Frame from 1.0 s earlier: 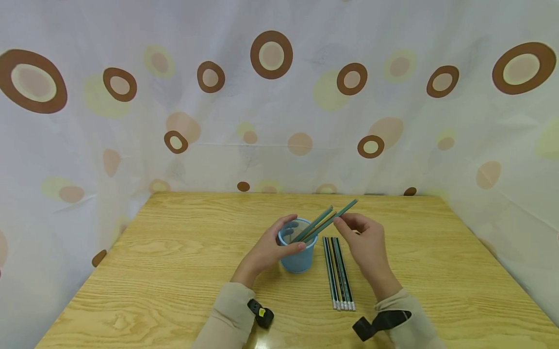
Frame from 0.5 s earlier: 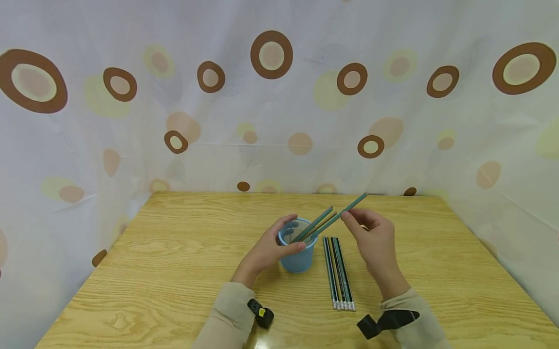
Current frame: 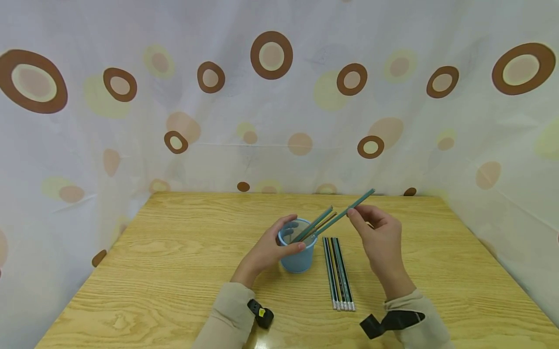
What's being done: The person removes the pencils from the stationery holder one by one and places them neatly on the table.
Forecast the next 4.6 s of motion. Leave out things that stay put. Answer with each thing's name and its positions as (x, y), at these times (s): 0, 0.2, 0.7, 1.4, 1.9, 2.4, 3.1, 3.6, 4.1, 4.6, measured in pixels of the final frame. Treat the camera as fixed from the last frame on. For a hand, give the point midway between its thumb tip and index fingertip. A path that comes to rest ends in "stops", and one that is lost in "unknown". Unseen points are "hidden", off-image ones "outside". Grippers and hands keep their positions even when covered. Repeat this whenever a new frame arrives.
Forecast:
teal striped pencil: (342, 213) (346, 212) (355, 210) (355, 219) (356, 225) (356, 233) (353, 249) (351, 257) (350, 264) (350, 269)
right hand: (352, 209) (355, 207) (360, 205) (361, 208) (360, 212) (359, 218) (354, 229) (351, 236) (351, 245) (350, 251)

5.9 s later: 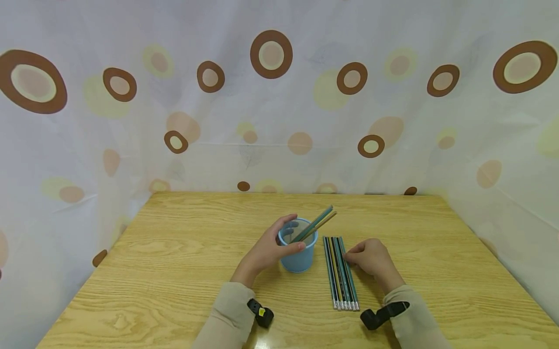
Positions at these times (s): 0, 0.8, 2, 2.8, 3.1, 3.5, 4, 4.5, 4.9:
right hand: (349, 255) (350, 249) (345, 229) (334, 228) (330, 228) (326, 228) (322, 229) (321, 233) (324, 229)

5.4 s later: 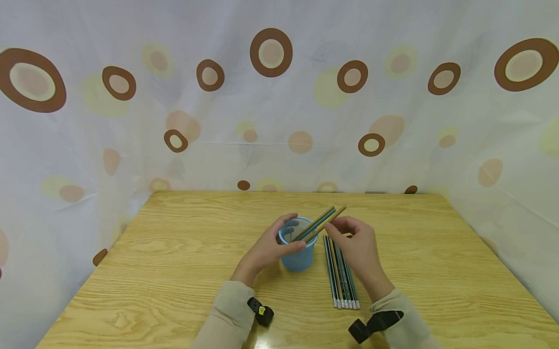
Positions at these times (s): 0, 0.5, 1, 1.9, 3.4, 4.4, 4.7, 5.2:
gold pencil: (322, 227) (330, 222) (335, 217) (346, 211) (357, 211) (357, 221) (357, 226) (357, 237)
right hand: (331, 223) (338, 217) (346, 214) (356, 209) (363, 205) (362, 209) (360, 212) (360, 218)

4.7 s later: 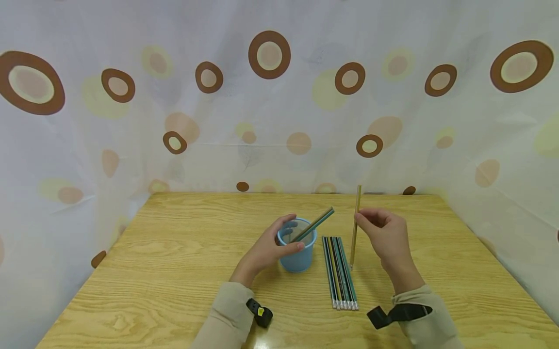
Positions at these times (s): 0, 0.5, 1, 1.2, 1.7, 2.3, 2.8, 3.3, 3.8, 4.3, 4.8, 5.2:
gold pencil: (355, 227) (355, 237) (355, 246) (355, 249) (353, 255) (352, 263) (351, 267) (351, 270) stops
right hand: (358, 213) (358, 218) (356, 226) (355, 228) (353, 237) (352, 245) (352, 250) (351, 253) (351, 253) (352, 253) (352, 251) (351, 243)

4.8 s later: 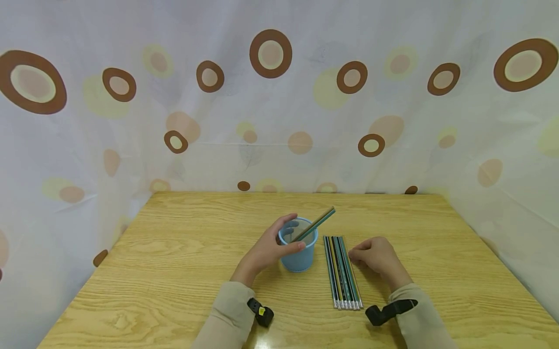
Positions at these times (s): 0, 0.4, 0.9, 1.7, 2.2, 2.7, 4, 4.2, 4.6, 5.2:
right hand: (354, 250) (352, 242) (350, 234) (345, 224) (341, 221) (333, 222) (322, 224) stops

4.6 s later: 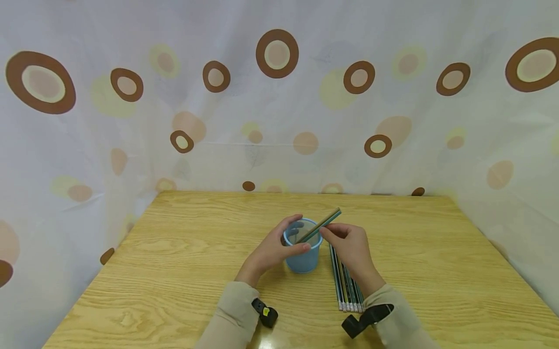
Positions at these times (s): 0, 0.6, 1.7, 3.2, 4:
teal striped pencil: (320, 228) (323, 227) (336, 222) (366, 216) (366, 231)
right hand: (326, 224) (329, 222) (344, 216) (372, 210) (371, 217)

